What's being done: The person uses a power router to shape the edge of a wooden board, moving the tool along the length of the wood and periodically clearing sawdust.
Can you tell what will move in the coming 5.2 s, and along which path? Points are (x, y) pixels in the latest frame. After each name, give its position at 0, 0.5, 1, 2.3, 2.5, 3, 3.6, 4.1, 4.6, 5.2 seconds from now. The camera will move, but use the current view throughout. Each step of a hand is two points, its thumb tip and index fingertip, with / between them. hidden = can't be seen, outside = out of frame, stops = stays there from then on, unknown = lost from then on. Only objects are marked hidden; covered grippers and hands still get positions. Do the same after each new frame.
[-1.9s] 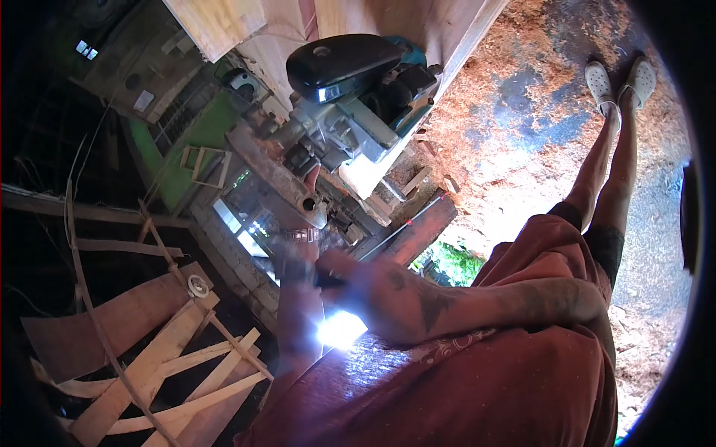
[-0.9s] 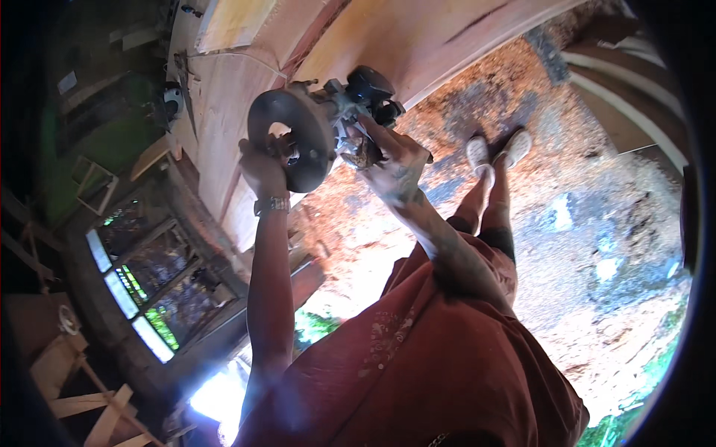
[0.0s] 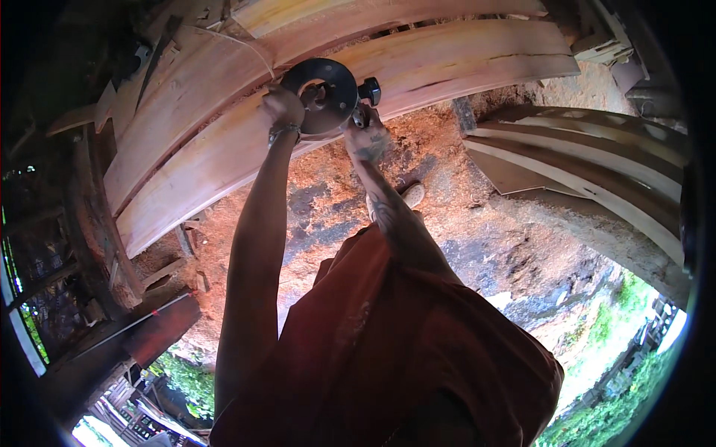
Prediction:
teal power router with cord: (330, 98) (333, 96) (334, 90) (338, 85) (330, 92) (347, 82) (344, 81) (342, 85) (346, 80) (350, 75)
black wrench: hidden hidden hidden (377, 70) (364, 74) (419, 44) (412, 39) (406, 42) (408, 43) (416, 41)
left hand: (289, 89)/(270, 93) (275, 76)/(283, 90) (280, 66)/(288, 82) (295, 56)/(284, 65) (278, 67)/(277, 72) (313, 52)/(296, 61) (286, 56)/(286, 62) (278, 59)/(278, 64) (297, 57)/(296, 62) (295, 51)/(295, 55)
right hand: (347, 110)/(356, 109) (350, 103)/(360, 103) (353, 100)/(361, 100) (382, 80)/(382, 74) (372, 82)/(370, 76) (376, 74)/(373, 65) (368, 76)/(362, 66) (362, 84)/(359, 73) (372, 82)/(369, 73) (376, 75)/(361, 67)

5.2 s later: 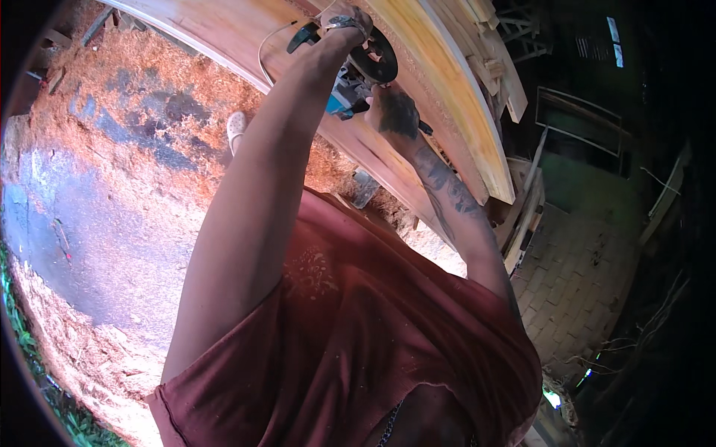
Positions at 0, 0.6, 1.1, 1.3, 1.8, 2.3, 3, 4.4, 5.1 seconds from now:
teal power router with cord: (352, 80) (346, 76) (361, 81) (360, 83) (346, 64) (327, 59) (319, 64) (315, 33) (436, 204)
black wrench: (423, 125) (416, 118) (427, 121) (426, 117) (427, 135) (392, 129) hidden (396, 44) (396, 44)
left hand: (361, 25)/(353, 25) (355, 23)/(349, 22) (372, 28)/(368, 27) (370, 39)/(363, 39) (404, 39)/(395, 38) (386, 38)/(381, 33) (365, 23)/(328, 27) outside (485, 202)/(474, 205)
right hand: (372, 105)/(375, 90) (363, 100)/(367, 93) (372, 101)/(376, 94) (372, 101)/(376, 99) (398, 98)/(402, 106) (352, 114)/(354, 115) (364, 176)/(358, 180) (357, 52)/(346, 55) (397, 224)/(400, 218)

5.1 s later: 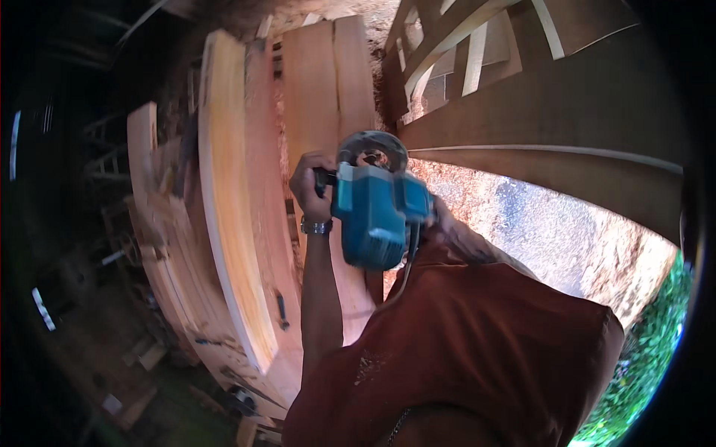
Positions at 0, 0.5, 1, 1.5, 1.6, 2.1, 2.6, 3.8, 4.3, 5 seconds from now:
teal power router with cord: (374, 206) (367, 50) (370, 11) (343, 2) (349, 1) (342, 3) (356, 1) outside (340, 5) (347, 32)
left hand: (312, 170)/(329, 167) (309, 31)/(326, 37) outside outside outside outside outside (266, 5)/(256, 11) (294, 4)/(284, 2) (294, 18)/(298, 13)
right hand: (419, 189)/(411, 194) (429, 42)/(414, 47) outside/(419, 4) outside outside outside outside outside outside (412, 10)/(403, 19)

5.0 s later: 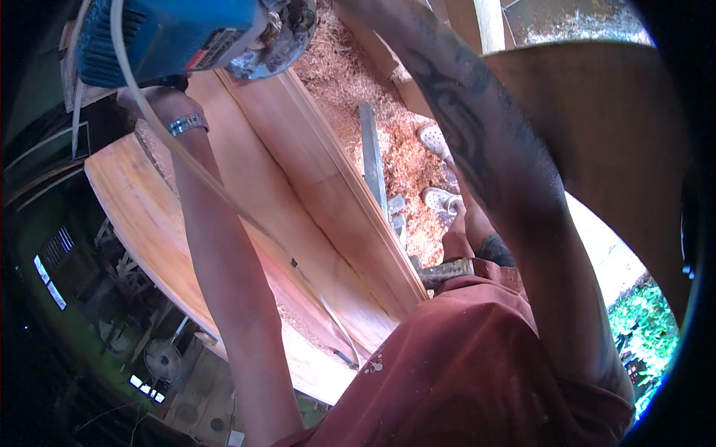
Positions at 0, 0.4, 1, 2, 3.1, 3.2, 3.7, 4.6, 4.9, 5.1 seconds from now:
teal power router with cord: (192, 38) (206, 68) (281, 146) (342, 258) (366, 301) (368, 286) (363, 244) (359, 245) (376, 266) (381, 280)
left hand: (119, 84)/(131, 63) (129, 106)/(146, 80) (187, 150)/(184, 135) (243, 276)/(237, 235) (290, 306)/(276, 281) (288, 296)/(276, 270) (257, 241)/(233, 224) (243, 256)/(251, 222) (276, 281)/(253, 246) (280, 303)/(268, 272)
right hand: outside outside (367, 17)/(356, 40) (475, 262)/(440, 200) (483, 316)/(461, 259) (481, 298)/(467, 240) (491, 267)/(467, 195) (485, 255)/(462, 186) (487, 289)/(462, 231) (487, 296)/(458, 246)

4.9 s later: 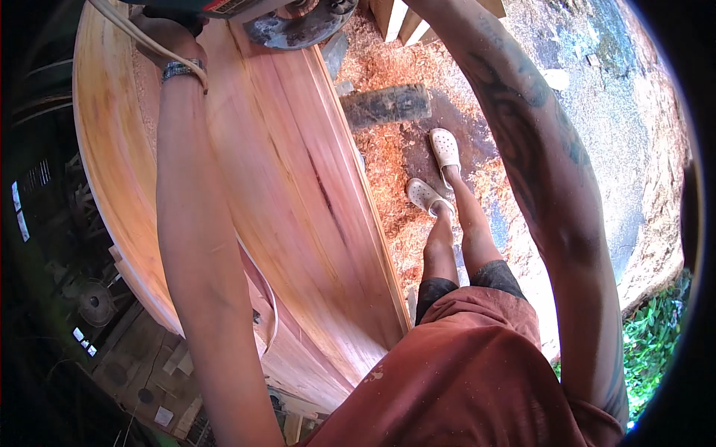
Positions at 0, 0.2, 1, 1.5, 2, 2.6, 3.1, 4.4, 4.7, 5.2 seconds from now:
teal power router with cord: (252, 11) (253, 30) (296, 96) (280, 151) (295, 219) (318, 274) (363, 344) (391, 395) (396, 398) (408, 409)
left hand: (144, 7)/outside (132, 38)/(145, 12) (167, 68)/(149, 64) (196, 107)/(165, 107) (227, 175)/(167, 154) (235, 219)/(192, 212) (285, 335)/(257, 313) (343, 379)/(323, 378) (354, 386)/(336, 384) (373, 402)/(356, 398)

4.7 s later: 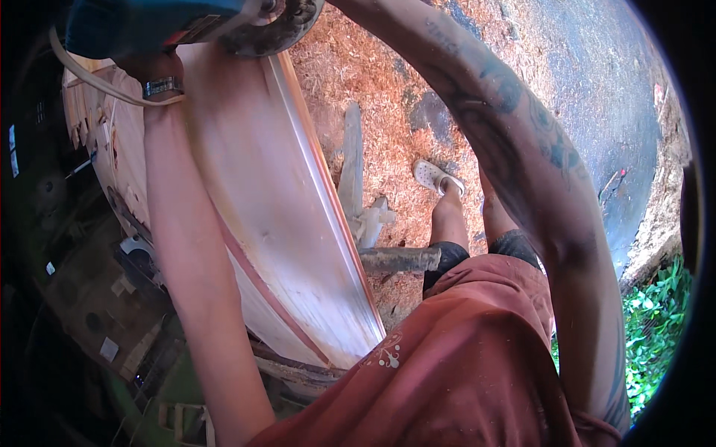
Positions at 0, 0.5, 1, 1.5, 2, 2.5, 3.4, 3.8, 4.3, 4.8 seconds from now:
teal power router with cord: (185, 22) (224, 122) (269, 236) (318, 319) (349, 364) (362, 378) (382, 398) (387, 398) (404, 384) (395, 373)
left hand: (146, 24)/(130, 21) (164, 94)/(145, 82) (222, 174)/(187, 170) (264, 280)/(257, 253) (318, 333)/(325, 314) (322, 362)/(335, 350) (341, 392)/(359, 384) (343, 391)/(360, 383) (370, 376)/(369, 374) (345, 370)/(355, 366)
right hand: outside (366, 68)/(365, 66) (407, 312)/(396, 253) (429, 362)/(413, 336) (400, 386)/(403, 365) (406, 387)/(414, 374) (406, 405)/(413, 393) (413, 408)/(417, 395) (436, 392)/(429, 376) (432, 390)/(426, 368)

